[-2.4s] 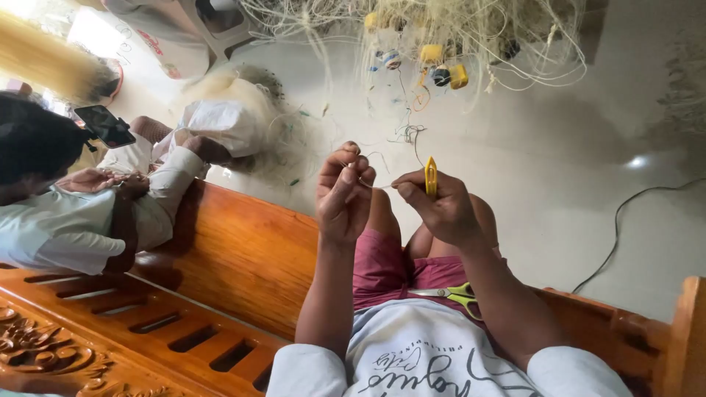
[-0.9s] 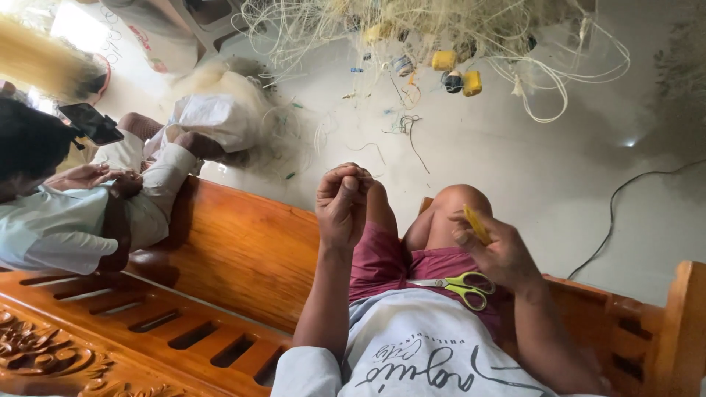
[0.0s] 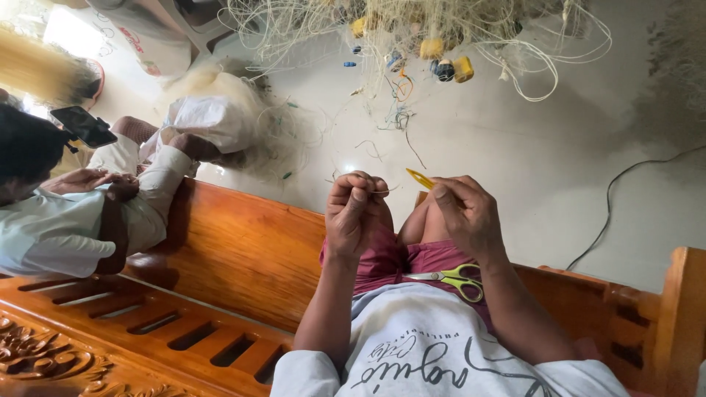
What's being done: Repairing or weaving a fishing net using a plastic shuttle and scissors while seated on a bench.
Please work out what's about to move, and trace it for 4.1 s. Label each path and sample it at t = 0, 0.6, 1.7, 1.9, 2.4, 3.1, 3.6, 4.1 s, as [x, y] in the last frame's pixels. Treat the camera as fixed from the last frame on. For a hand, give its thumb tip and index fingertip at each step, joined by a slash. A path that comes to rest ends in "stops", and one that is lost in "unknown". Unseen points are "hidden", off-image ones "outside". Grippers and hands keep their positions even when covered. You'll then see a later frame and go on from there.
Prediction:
yellow plastic netting shuttle: [426, 183] [426, 185] [441, 187] [472, 180] [472, 205] [468, 248] [461, 234] [438, 195]
nylon fishing net with floats: [436, 33] [455, 36] [441, 39] [442, 39] [431, 39] [436, 36] [440, 40] [429, 48]
left hand: [358, 189]/[359, 184] [361, 191]/[362, 186] [392, 197]/[395, 190] [386, 195]/[388, 186] [323, 185]/[335, 175] [366, 186]/[361, 165] [366, 191]/[356, 170] [363, 201]/[356, 183]
right hand: [439, 187]/[429, 182] [439, 188]/[429, 181] [428, 195]/[433, 165] [452, 189]/[448, 163] [466, 213]/[454, 200] [449, 252]/[437, 251] [443, 243]/[436, 240] [456, 199]/[446, 182]

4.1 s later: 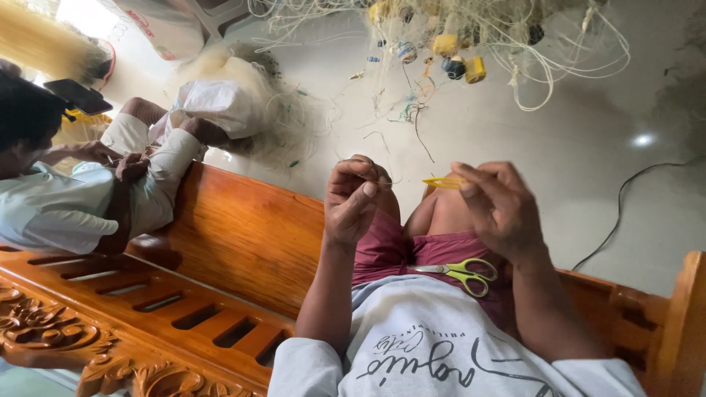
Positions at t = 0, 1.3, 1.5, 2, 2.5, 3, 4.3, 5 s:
yellow plastic netting shuttle: [448, 183] [505, 195] [454, 150] [449, 96] [483, 124] [502, 146] [452, 163] [525, 153]
nylon fishing net with floats: [447, 30] [442, 10] [450, 9] [455, 8] [456, 22] [460, 33] [474, 14] [453, 17]
left hand: [371, 187]/[364, 167] [325, 163]/[311, 156] [329, 173]/[318, 163] [330, 182]/[320, 167] [350, 170]/[345, 166] [367, 169]/[368, 158] [398, 169]/[386, 148] [359, 163]/[348, 146]
right hand: [466, 188]/[456, 170] [478, 215]/[466, 199] [441, 156]/[421, 164] [418, 95]/[404, 97] [454, 122]/[440, 123] [478, 144]/[466, 144] [430, 172]/[443, 147] [530, 171]/[522, 177]

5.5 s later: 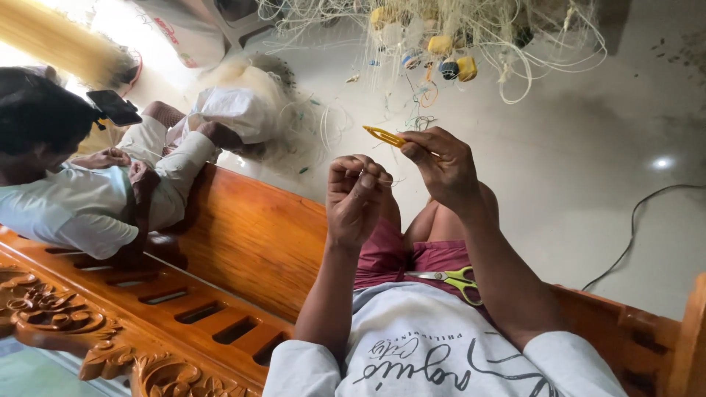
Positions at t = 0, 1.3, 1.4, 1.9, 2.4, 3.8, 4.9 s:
yellow plastic netting shuttle: [390, 139] [410, 145] [411, 143] [433, 143] [646, 209] [418, 169] [465, 171]
nylon fishing net with floats: [441, 30] [464, 27] [467, 27] [478, 30] [464, 34] [458, 22] [457, 21]
left hand: [369, 179]/[357, 165] [385, 181]/[372, 165] [387, 180]/[373, 166] [409, 174]/[399, 168] [376, 175]/[365, 166] [389, 177]/[395, 164] [385, 156]/[374, 156]
right hand: [402, 146]/[395, 136] [419, 143]/[415, 142] [421, 141]/[415, 141] [436, 159]/[439, 123] [696, 229]/[704, 196] [421, 180]/[425, 153] [454, 176]/[450, 158]

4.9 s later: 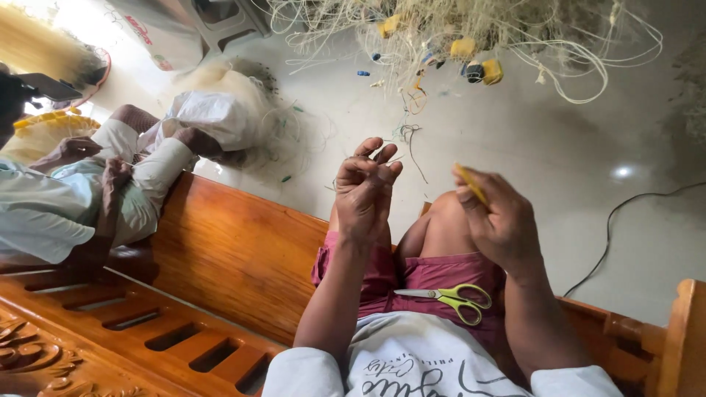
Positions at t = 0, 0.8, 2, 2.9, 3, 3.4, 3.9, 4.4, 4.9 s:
yellow plastic netting shuttle: [471, 185] [540, 207] [452, 253] [443, 269] [443, 228] [415, 169] [507, 222] [459, 214] [439, 233]
nylon fishing net with floats: [463, 31] [446, 41] [459, 47] [468, 45] [467, 45] [469, 34] [451, 24] [452, 33] [472, 42]
left hand: [386, 168]/[374, 168] [378, 184]/[368, 176] [386, 197]/[379, 188] [396, 210]/[385, 205] [382, 192]/[377, 194] [377, 164]/[369, 172] [410, 147]/[404, 148] [402, 162]/[379, 143] [398, 179]/[392, 169]
right hand: [460, 190]/[456, 171] [498, 207]/[481, 200] [426, 254]/[415, 253] [452, 283]/[429, 248] [460, 228]/[450, 210] [430, 158]/[436, 147] [488, 240]/[472, 204] [443, 219]/[447, 200] [427, 250]/[424, 255]

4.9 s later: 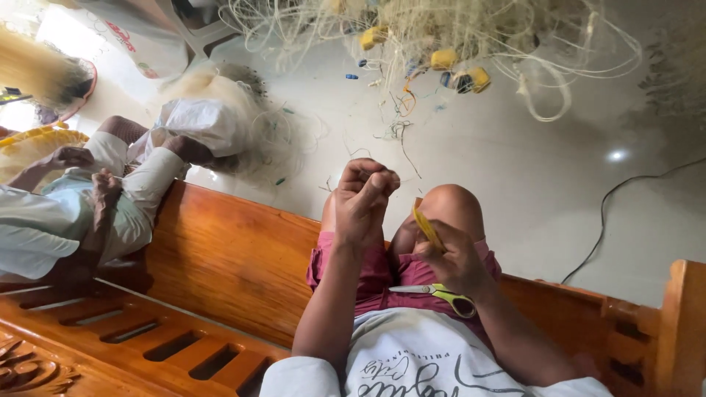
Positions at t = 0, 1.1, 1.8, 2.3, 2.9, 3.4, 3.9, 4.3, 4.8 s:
yellow plastic netting shuttle: [427, 228] [423, 194] [440, 138] [601, 213] [402, 159] [379, 143] [584, 176] [406, 236] [395, 181]
nylon fishing net with floats: [447, 35] [454, 24] [443, 26] [432, 35] [416, 32] [414, 23] [420, 20] [431, 19] [430, 31]
left hand: [383, 177]/[377, 167] [380, 173]/[368, 162] [402, 174]/[394, 151] [331, 176]/[322, 170] [328, 176]/[306, 175] [371, 176]/[348, 175] [320, 176]/[309, 169] [376, 179]/[334, 171] [355, 196]/[347, 182]
right hand: [416, 246]/[413, 251] [436, 201]/[420, 205] [435, 154]/[434, 142] [651, 231]/[645, 203] [416, 166]/[404, 153] [383, 153]/[399, 109] [617, 174]/[617, 167] [412, 253]/[400, 239] [402, 183]/[394, 175]

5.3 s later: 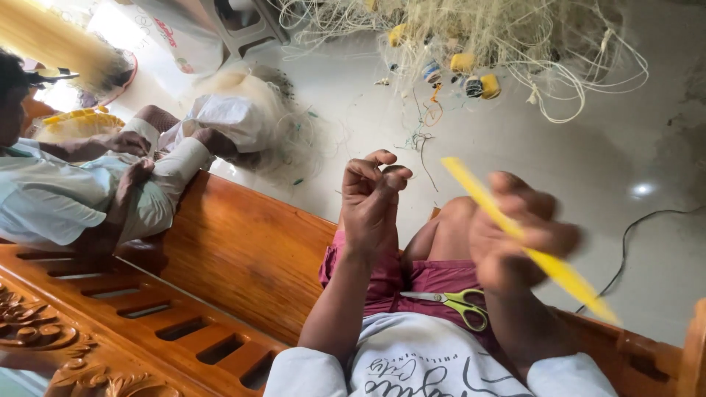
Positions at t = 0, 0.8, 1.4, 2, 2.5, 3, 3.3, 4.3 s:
yellow plastic netting shuttle: [529, 243] [447, 220] [523, 226] [450, 264] [427, 245] [417, 153] [403, 143] [440, 229]
nylon fishing net with floats: [466, 39] [463, 46] [477, 60] [477, 56] [487, 51] [484, 35] [462, 27] [464, 53]
left hand: [396, 176]/[373, 180] [384, 177]/[362, 176] [371, 182]/[356, 182] [369, 205]/[344, 200] [380, 181]/[360, 190] [385, 157]/[371, 162] [401, 148]/[386, 145] [416, 168]/[395, 158]
right hand: [507, 262]/[530, 241] [432, 226]/[430, 221] [495, 231]/[479, 229] [436, 274]/[425, 263] [436, 244]/[431, 236] [430, 145]/[430, 139] [400, 153]/[401, 132] [422, 229]/[413, 223]

